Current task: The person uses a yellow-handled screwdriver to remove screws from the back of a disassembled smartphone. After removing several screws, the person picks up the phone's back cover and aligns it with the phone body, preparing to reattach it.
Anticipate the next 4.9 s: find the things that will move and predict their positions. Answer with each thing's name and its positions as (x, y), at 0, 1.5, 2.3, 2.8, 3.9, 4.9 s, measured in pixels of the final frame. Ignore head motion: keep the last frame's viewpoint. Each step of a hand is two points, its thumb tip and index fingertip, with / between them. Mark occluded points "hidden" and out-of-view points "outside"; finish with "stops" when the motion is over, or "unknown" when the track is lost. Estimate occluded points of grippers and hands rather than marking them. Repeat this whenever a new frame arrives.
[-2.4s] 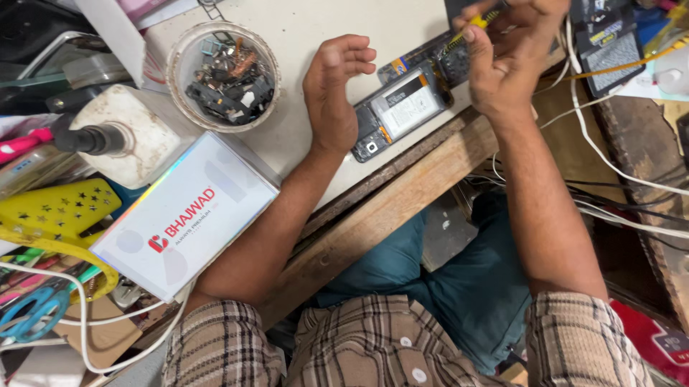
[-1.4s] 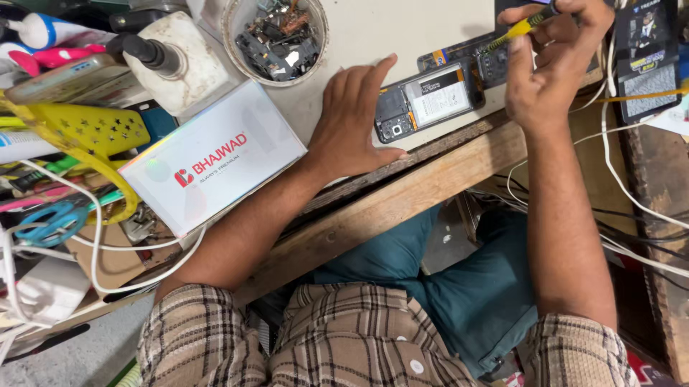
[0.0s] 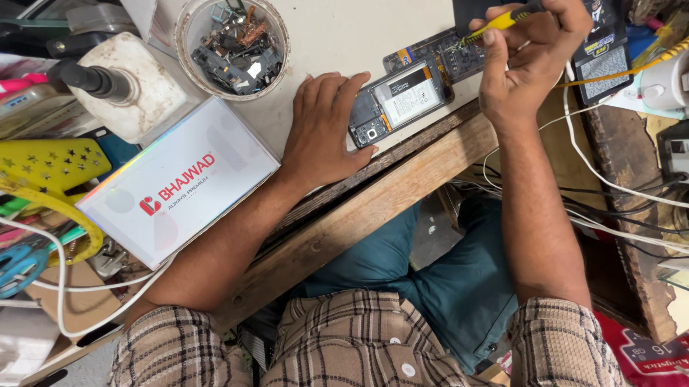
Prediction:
yellow-handled screwdriver: (501, 23) (497, 36) (488, 36) (477, 35) (474, 33) (471, 29)
left hand: (370, 147)/(363, 74) (340, 109)/(348, 75) (363, 119)/(358, 80) (365, 121)/(363, 82) (356, 102)/(348, 60) (362, 105)/(357, 64)
right hand: (491, 27)/(544, 0) (488, 38)/(545, 11) (479, 41)/(530, 16) (475, 42)/(511, 21) (463, 35)/(505, 14) (474, 29)/(502, 0)

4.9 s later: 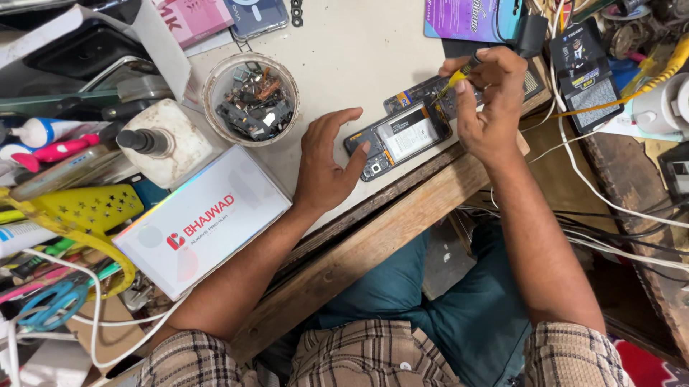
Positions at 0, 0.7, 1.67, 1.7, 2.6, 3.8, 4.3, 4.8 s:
yellow-handled screwdriver: (456, 78) (470, 76) (417, 106) (416, 107) (490, 89) (466, 89) (468, 84) (456, 95)
left hand: (365, 146)/(359, 111) (364, 145)/(359, 111) (376, 148)/(369, 135) (376, 147)/(369, 137) (344, 137)/(355, 121) (375, 176)/(367, 125) stops
right hand: (460, 78)/(480, 55) (461, 82)/(503, 62) (409, 114)/(451, 85) (406, 115)/(448, 85) (479, 93)/(523, 78) (451, 96)/(494, 80) (463, 84)/(497, 69) (459, 91)/(488, 71)

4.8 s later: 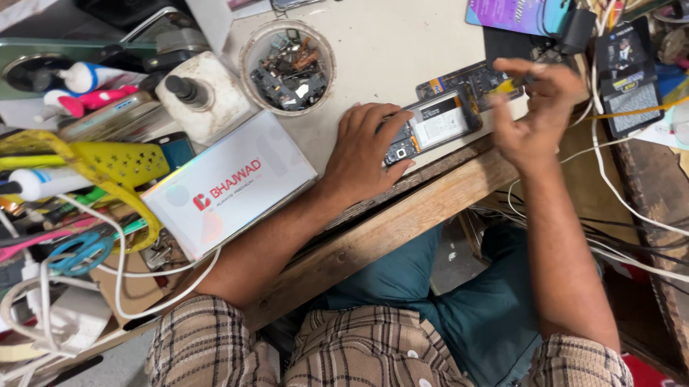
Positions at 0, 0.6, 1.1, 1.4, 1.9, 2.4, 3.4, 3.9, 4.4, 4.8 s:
yellow-handled screwdriver: (506, 87) (522, 79) (521, 85) (520, 83) (521, 81) (532, 81) (513, 91) (507, 94) (391, 85) (385, 86)
left hand: (408, 167)/(410, 112) (412, 172)/(409, 110) (413, 159)/(409, 108) (411, 157)/(411, 108) (412, 156)/(408, 105) (413, 156)/(410, 113) (409, 173)/(364, 75) (409, 170)/(385, 83) (421, 202)/(419, 188) (416, 196)/(416, 182)
right hand: (509, 84)/(546, 65) (519, 83)/(559, 71) (521, 90)/(554, 72) (518, 90)/(553, 71) (521, 81)/(555, 65) (532, 84)/(578, 69) (484, 108)/(495, 94) (498, 97)/(504, 100) (388, 92)/(395, 76) (370, 90)/(373, 80)

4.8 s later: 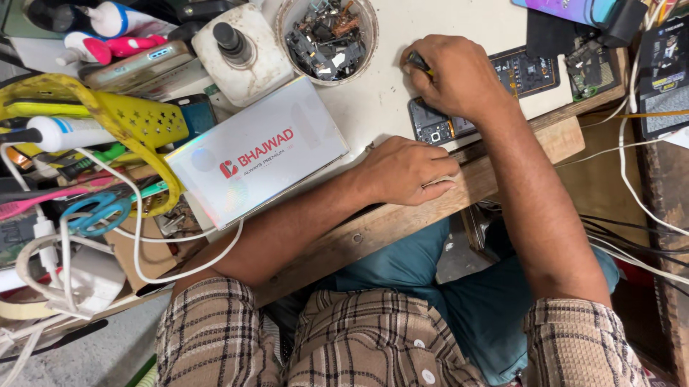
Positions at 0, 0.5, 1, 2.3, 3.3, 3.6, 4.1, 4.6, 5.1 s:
yellow-handled screwdriver: (426, 69) (405, 68) (565, 58) (574, 95) (565, 100) (558, 102) (562, 95) stops
opened smartphone with exposed battery: (455, 115) (455, 115) (469, 116) stops
left hand: (447, 188)/(448, 174) (451, 186)/(447, 172) (449, 159)/(456, 121) (440, 163)/(453, 106) stops
right hand: (410, 72)/(414, 62) (408, 76)/(412, 61) (555, 71)/(557, 61) (568, 95)/(614, 82) (566, 100)/(602, 85) (556, 105)/(595, 95) (551, 99)/(595, 81) (557, 97)/(606, 83) (563, 92)/(606, 78)

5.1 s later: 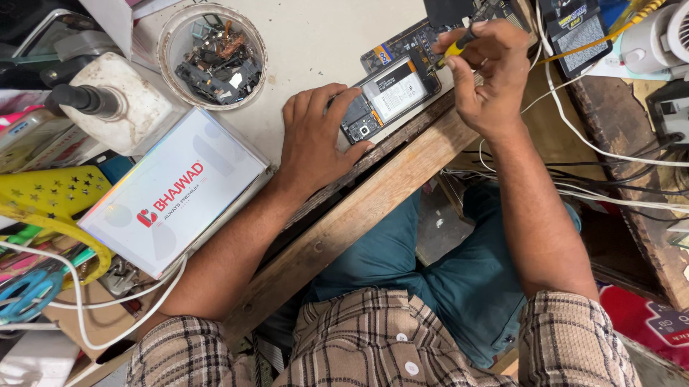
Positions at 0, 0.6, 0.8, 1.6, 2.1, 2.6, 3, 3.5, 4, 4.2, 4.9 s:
yellow-handled screwdriver: (453, 51) (449, 77) (442, 77) (407, 55) (317, 44) (425, 26) (506, 40) (483, 47) (479, 47) (480, 47) (473, 56)
opened smartphone with exposed battery: (386, 98) (387, 95) (385, 98) (382, 98) (371, 96) (387, 98) (389, 98) stops
left hand: (368, 147)/(357, 91) (366, 147)/(356, 89) (366, 147)/(355, 90) (366, 146)/(362, 104) (377, 163)/(372, 143) (371, 148)/(362, 101) (368, 148)/(354, 91) stops
right hand: (452, 49)/(480, 26) (434, 80)/(441, 71) (427, 83)/(437, 70) (394, 59)/(402, 45) (319, 53)/(320, 40) (424, 34)/(421, 19) (505, 39)/(560, 16) (478, 48)/(516, 36) (479, 47)/(514, 31) (480, 46)/(516, 29) (462, 58)/(508, 39)

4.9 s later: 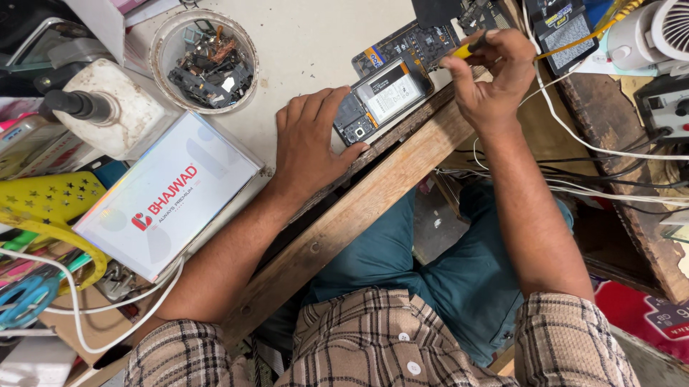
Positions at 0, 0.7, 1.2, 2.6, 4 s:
yellow-handled screwdriver: (462, 53) (453, 52) (461, 48) (451, 44) (455, 31)
left hand: (362, 148)/(345, 87) (364, 149)/(351, 102) (365, 148)/(337, 150) (364, 144)/(341, 141) (362, 130)/(345, 113)
right hand: (451, 54)/(495, 35) (446, 59)/(484, 34) (465, 42)/(492, 24) (451, 46)/(474, 21) (447, 36)/(499, 7)

